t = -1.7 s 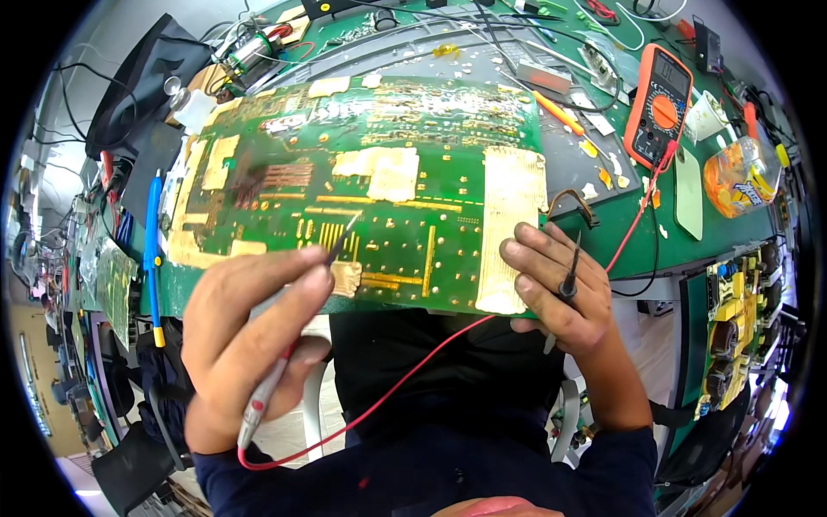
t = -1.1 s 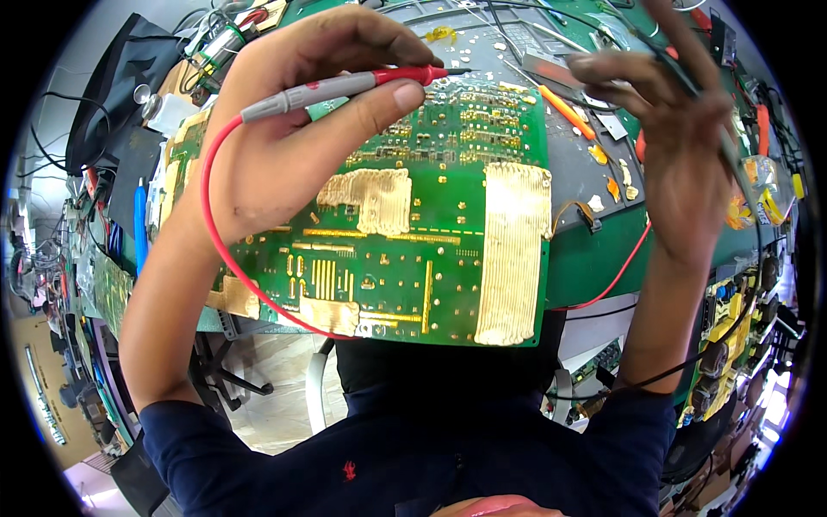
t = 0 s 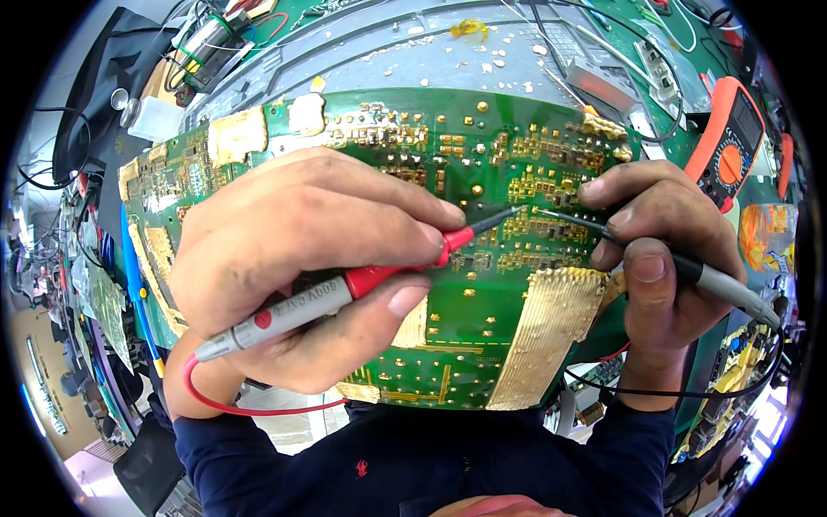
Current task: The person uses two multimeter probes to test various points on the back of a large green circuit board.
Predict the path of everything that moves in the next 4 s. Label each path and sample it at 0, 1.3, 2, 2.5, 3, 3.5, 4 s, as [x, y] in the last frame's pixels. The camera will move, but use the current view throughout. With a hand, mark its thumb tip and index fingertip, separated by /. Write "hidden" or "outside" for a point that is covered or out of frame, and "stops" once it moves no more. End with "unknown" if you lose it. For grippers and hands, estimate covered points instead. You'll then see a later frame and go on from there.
red multimeter probe: [349, 287] [361, 283] [356, 285] [375, 243] [413, 127] [443, 121] [434, 106]
black multimeter probe: [682, 268] [681, 235] [679, 222] [643, 169] [613, 119] stops
left hand: [437, 307]/[412, 245] [430, 285]/[421, 241] [418, 276]/[420, 242] [418, 232]/[432, 208] [466, 162]/[448, 157] [475, 157]/[462, 147] [468, 138]/[459, 134]
right hand: [614, 238]/[611, 201] [627, 222]/[614, 194] [617, 201]/[609, 190] [578, 164]/[571, 157] [563, 119]/[553, 144] [560, 123]/[550, 147] [556, 120]/[551, 148]

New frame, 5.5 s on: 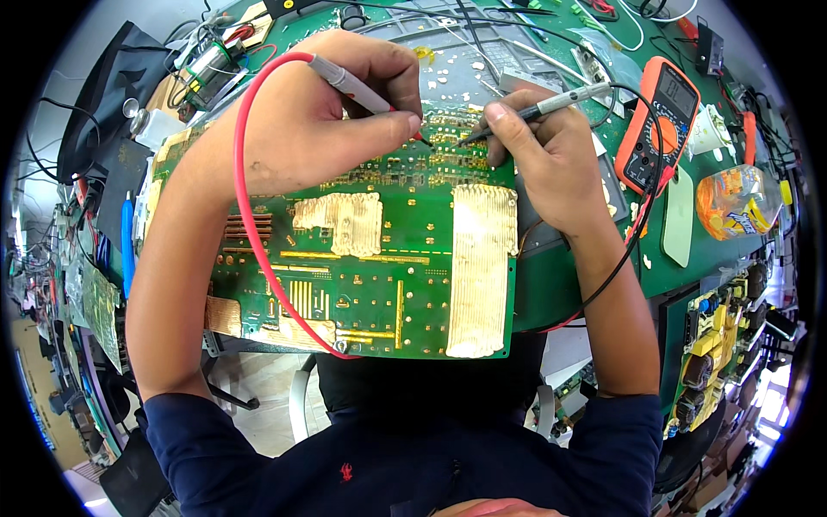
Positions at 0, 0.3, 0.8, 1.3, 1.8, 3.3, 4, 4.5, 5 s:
red multimeter probe: [367, 97] [368, 95] [368, 110] [366, 97] [365, 95] [369, 145] stops
left hand: [407, 125]/[394, 125] [409, 125]/[398, 123] [410, 131]/[393, 129] [406, 122]/[387, 122] [407, 125]/[393, 128] [402, 153]/[401, 142] [407, 153]/[399, 142] unknown

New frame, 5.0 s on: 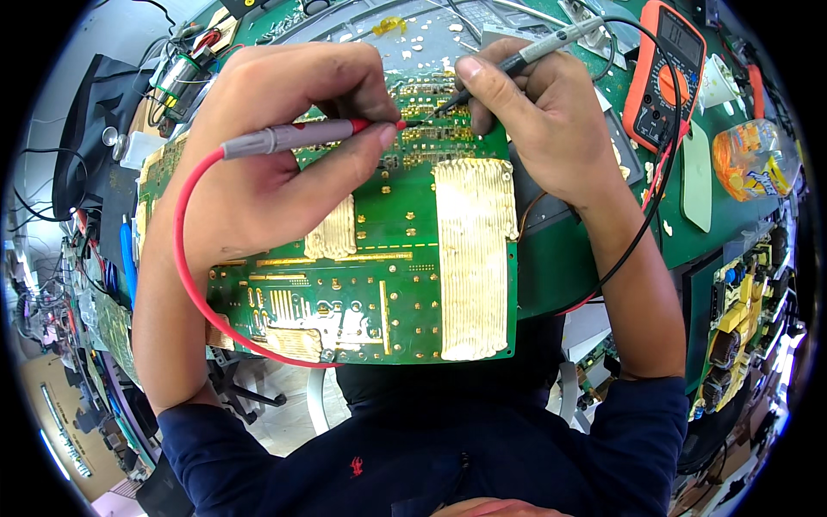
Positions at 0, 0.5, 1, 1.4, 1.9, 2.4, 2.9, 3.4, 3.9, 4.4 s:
red multimeter probe: [320, 132] [333, 135] [364, 91] [369, 89] [345, 119] [349, 120] [300, 136] [253, 170] [254, 177] [258, 181]
black multimeter probe: [519, 59] [520, 61] [510, 60] [511, 56] [498, 55] [502, 57] [525, 61] [562, 91] stops
left hand: [364, 130]/[360, 120] [376, 133]/[368, 124] [413, 122]/[404, 110] [397, 118]/[410, 75] [373, 138]/[394, 94] [379, 140]/[394, 100] [346, 140]/[341, 123] [303, 170]/[298, 151] stops
right hand: [462, 68]/[466, 92] [460, 69]/[466, 94] [459, 68]/[463, 93] [452, 70]/[460, 94] [447, 76]/[453, 91] [450, 71]/[460, 97] [460, 68]/[471, 93] [486, 86]/[483, 94] [492, 93]/[486, 97] [491, 92]/[485, 96]

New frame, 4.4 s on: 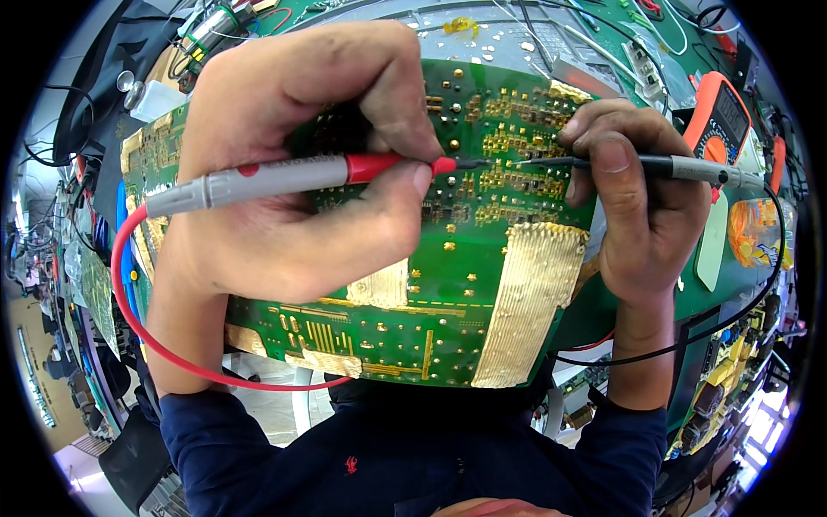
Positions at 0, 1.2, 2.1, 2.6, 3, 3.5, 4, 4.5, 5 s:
red multimeter probe: [326, 172] [314, 165] [322, 161] [327, 169] [336, 150] [382, 74] [407, 44] [424, 50] [424, 75]
black multimeter probe: [656, 165] [668, 174] [663, 176] [656, 178] [645, 169] [600, 93] [586, 84] [587, 84] [597, 89]
left hand: [382, 178]/[383, 152] [397, 156]/[395, 128] [400, 147]/[398, 125] [399, 150]/[386, 133] [401, 141]/[381, 124] [433, 105]/[422, 88] [450, 88]/[450, 38] [460, 94]/[463, 46] [483, 110]/[471, 91]
right hand: [599, 143]/[580, 139] [632, 150]/[595, 128] [616, 150]/[592, 126] [601, 149]/[578, 124] [559, 133]/[566, 132] [542, 89]/[538, 107] [534, 86]/[529, 102] [535, 84]/[532, 105] [545, 78]/[536, 102]

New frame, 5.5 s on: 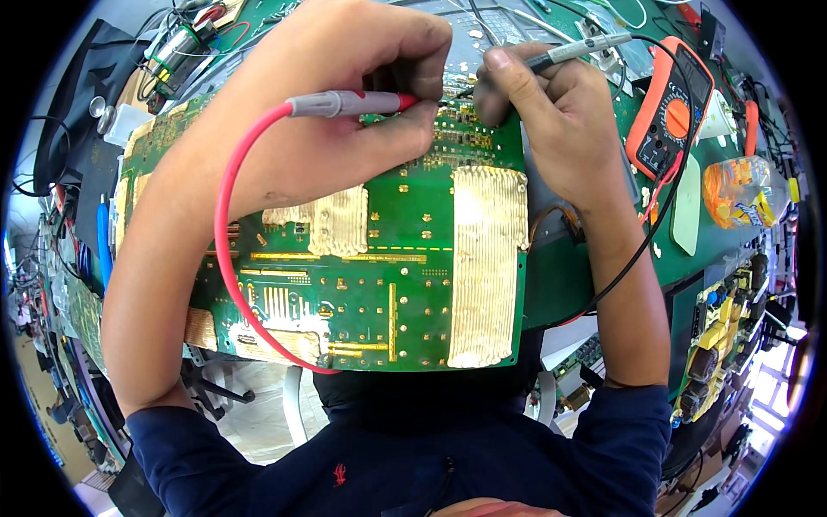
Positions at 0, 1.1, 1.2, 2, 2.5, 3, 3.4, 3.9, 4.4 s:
red multimeter probe: [368, 102] [382, 105] [382, 105] [274, 87] [290, 100] [280, 125] [236, 117] [218, 263] [217, 270]
black multimeter probe: [545, 59] [527, 61] [526, 61] [615, 136] [615, 136] [620, 142] [593, 122] [569, 94] [576, 109]
left hand: [416, 110]/[408, 90] [416, 118]/[400, 94] [417, 119]/[403, 95] [344, 61]/[346, 44] [358, 73]/[349, 53] [337, 88]/[339, 70] [294, 56]/[291, 21] [245, 219]/[233, 195] [240, 271]/[219, 232]
right hand: [488, 58]/[485, 84] [478, 63]/[473, 88] [479, 63]/[474, 89] [541, 111]/[533, 100] [563, 115]/[534, 101] [562, 120]/[538, 99] [542, 93]/[519, 87] [521, 78]/[500, 88] [533, 93]/[507, 104]

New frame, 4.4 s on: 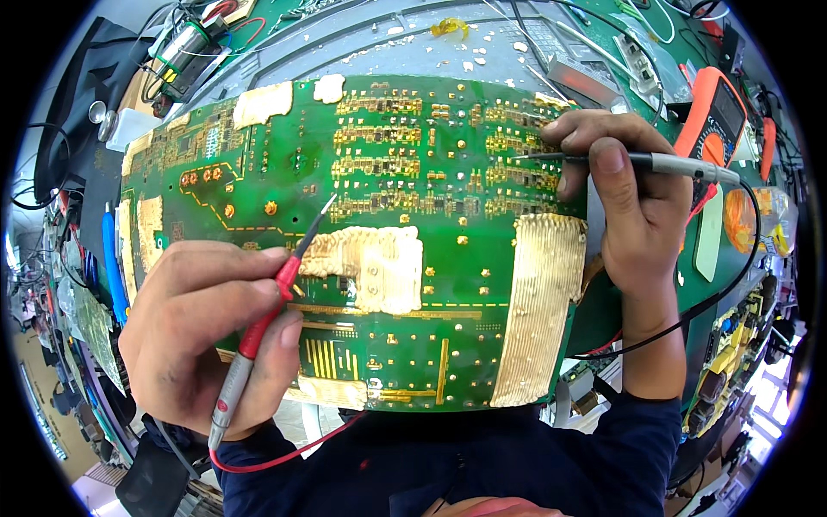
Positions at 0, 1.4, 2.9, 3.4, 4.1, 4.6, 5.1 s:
red multimeter probe: [258, 328] [244, 295] [239, 316] [281, 334] stops
black multimeter probe: [643, 162] [602, 131] [688, 208] [679, 225] [674, 246] [679, 251] [682, 242]
left hand: [285, 326]/[258, 287] [268, 249]/[257, 231] [261, 278]/[239, 263] [307, 329]/[273, 319] [304, 338]/[267, 324] stops
right hand: [606, 140]/[572, 142] [549, 129]/[543, 135] [638, 168]/[611, 166] [633, 189]/[607, 173] [632, 203]/[604, 183] [638, 205]/[612, 188] [642, 205]/[610, 186]

